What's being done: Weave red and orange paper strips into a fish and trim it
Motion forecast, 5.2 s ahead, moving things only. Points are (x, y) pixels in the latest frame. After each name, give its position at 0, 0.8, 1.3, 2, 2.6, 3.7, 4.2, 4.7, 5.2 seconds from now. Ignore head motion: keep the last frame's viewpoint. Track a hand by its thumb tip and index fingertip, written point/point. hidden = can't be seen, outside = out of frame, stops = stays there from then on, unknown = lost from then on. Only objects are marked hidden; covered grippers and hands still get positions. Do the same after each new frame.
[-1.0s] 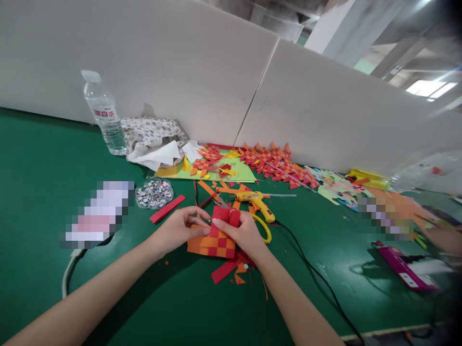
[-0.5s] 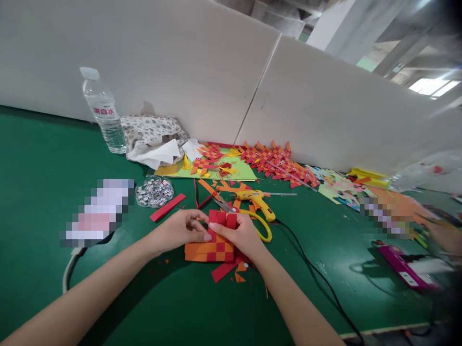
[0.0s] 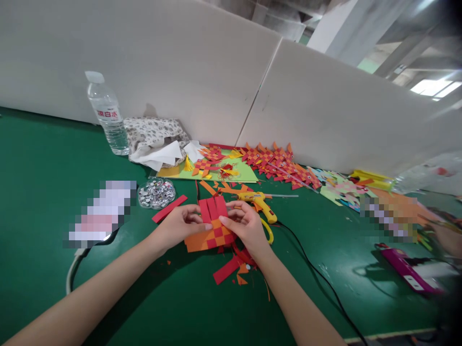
red and orange woven paper piece: (214, 232) (202, 239) (204, 242) (212, 240) (218, 242) (218, 242) (198, 203) (170, 217) (221, 228)
left hand: (214, 229)/(210, 219) (210, 216)/(207, 219) (213, 219)/(210, 221) (214, 224)/(208, 206) (214, 230)/(211, 214) (215, 235)/(210, 223) (204, 206)/(218, 212) unknown
right hand: (220, 218)/(226, 209) (211, 230)/(216, 225) (212, 230)/(219, 215) (212, 232)/(213, 214) (213, 226)/(218, 227) (215, 225)/(219, 228) (205, 184)/(204, 193) (170, 205)/(171, 210) (225, 214)/(228, 219)

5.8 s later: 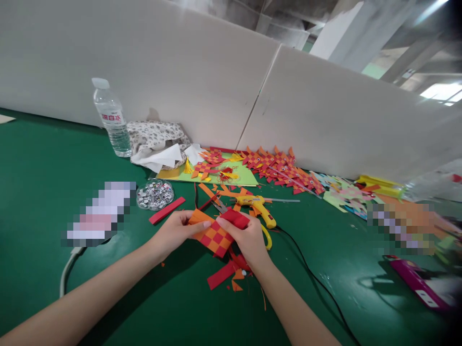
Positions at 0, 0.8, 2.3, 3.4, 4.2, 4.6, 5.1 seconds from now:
red and orange woven paper piece: (217, 234) (214, 224) (217, 245) (216, 248) (214, 248) (210, 249) (209, 246)
left hand: (213, 222)/(210, 225) (210, 222)/(207, 216) (205, 218)/(210, 223) (205, 217)/(209, 226) (211, 226)/(205, 236) (211, 232)/(200, 240) (212, 238)/(211, 239)
right hand: (219, 220)/(221, 220) (222, 217)/(229, 213) (219, 219)/(220, 219) (217, 221)/(216, 224) (214, 225)/(216, 231) (214, 227)/(222, 223) (214, 226)/(223, 211)

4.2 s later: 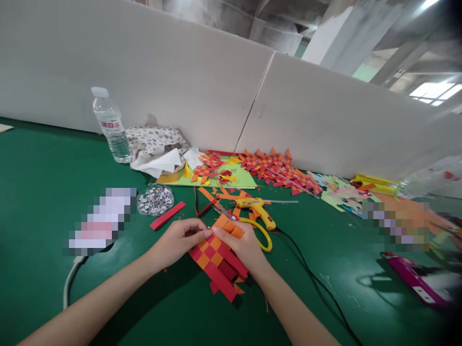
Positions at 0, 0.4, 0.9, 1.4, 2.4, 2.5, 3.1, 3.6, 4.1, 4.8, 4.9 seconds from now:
red and orange woven paper piece: (216, 253) (212, 253) (211, 251) (206, 242) (202, 233) (200, 228) (202, 230) (204, 240) (207, 242) (205, 239) (203, 238)
left hand: (212, 231)/(207, 241) (213, 237)/(202, 244) (214, 242)/(212, 244) (210, 232)/(212, 227) (209, 229)/(209, 223) (207, 223)/(206, 218) (209, 224)/(207, 219) (210, 228)/(211, 225) (211, 229)/(209, 230) (207, 231)/(205, 229) (206, 229)/(204, 227)
right hand: (215, 229)/(217, 235) (215, 231)/(222, 227) (215, 231)/(223, 215) (212, 236)/(219, 218) (212, 238)/(216, 215) (212, 238)/(218, 210) (214, 231)/(219, 212) (214, 231)/(219, 215) (215, 231)/(221, 217) (218, 230)/(227, 207) (217, 232)/(226, 208)

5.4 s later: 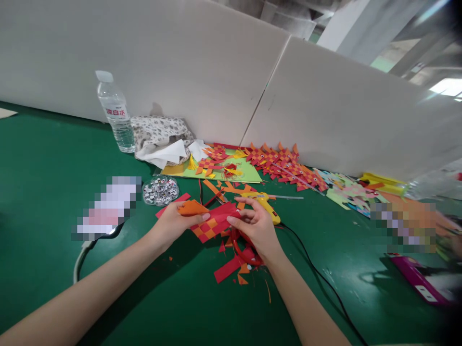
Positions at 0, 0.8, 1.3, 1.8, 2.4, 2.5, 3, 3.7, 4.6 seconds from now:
red and orange woven paper piece: (208, 222) (210, 229) (210, 236) (212, 235) (205, 243) stops
left hand: (210, 215)/(208, 213) (212, 220)/(209, 217) (217, 225)/(214, 223) (214, 219)/(210, 217) (192, 252)/(198, 256) (187, 261)/(200, 260) (186, 267)/(202, 259) (195, 260)/(202, 257) (202, 258)/(199, 257)
right hand: (228, 219)/(235, 200) (229, 213)/(231, 202) (218, 225)/(221, 215) (218, 225)/(223, 214) (211, 231)/(214, 223) (212, 232)/(214, 223) (213, 232)/(214, 224) (212, 230)/(215, 220) (195, 223)/(199, 223)

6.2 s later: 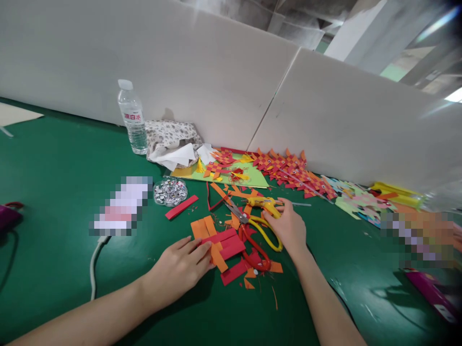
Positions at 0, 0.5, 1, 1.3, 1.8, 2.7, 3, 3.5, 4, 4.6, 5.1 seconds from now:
yellow hot glue gun: (268, 206) (244, 207) (234, 213) (233, 214) (232, 213) (231, 213) (231, 213) (232, 214) (242, 206) (248, 205) (251, 207)
right hand: (267, 210)/(279, 200) (248, 219)/(259, 200) (244, 224)/(244, 210) (244, 224)/(241, 213) (246, 223)/(240, 214) (241, 224)/(241, 212) (241, 225)/(240, 213) (240, 225)/(239, 213) (245, 218)/(252, 208) (249, 214)/(258, 208) (251, 213)/(259, 204)

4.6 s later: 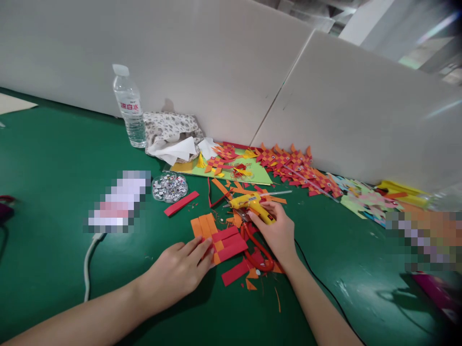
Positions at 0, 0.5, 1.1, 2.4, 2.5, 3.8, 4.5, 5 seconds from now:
red and orange woven paper piece: (217, 241) (216, 242) (209, 237) (216, 240) (216, 241) (207, 241) stops
left hand: (206, 263)/(213, 253) (206, 263)/(212, 253) (203, 262)/(209, 257) (206, 261)/(213, 251) (209, 261)/(213, 249) (195, 234)/(196, 222) (195, 225)/(192, 227) (193, 226)/(191, 227)
right hand: (252, 212)/(261, 205) (254, 211)/(263, 201) (211, 255)/(201, 237) (270, 205)/(268, 203) (287, 202)/(286, 201) (212, 241)/(205, 238) (212, 244)/(201, 241) (204, 250)/(199, 240)

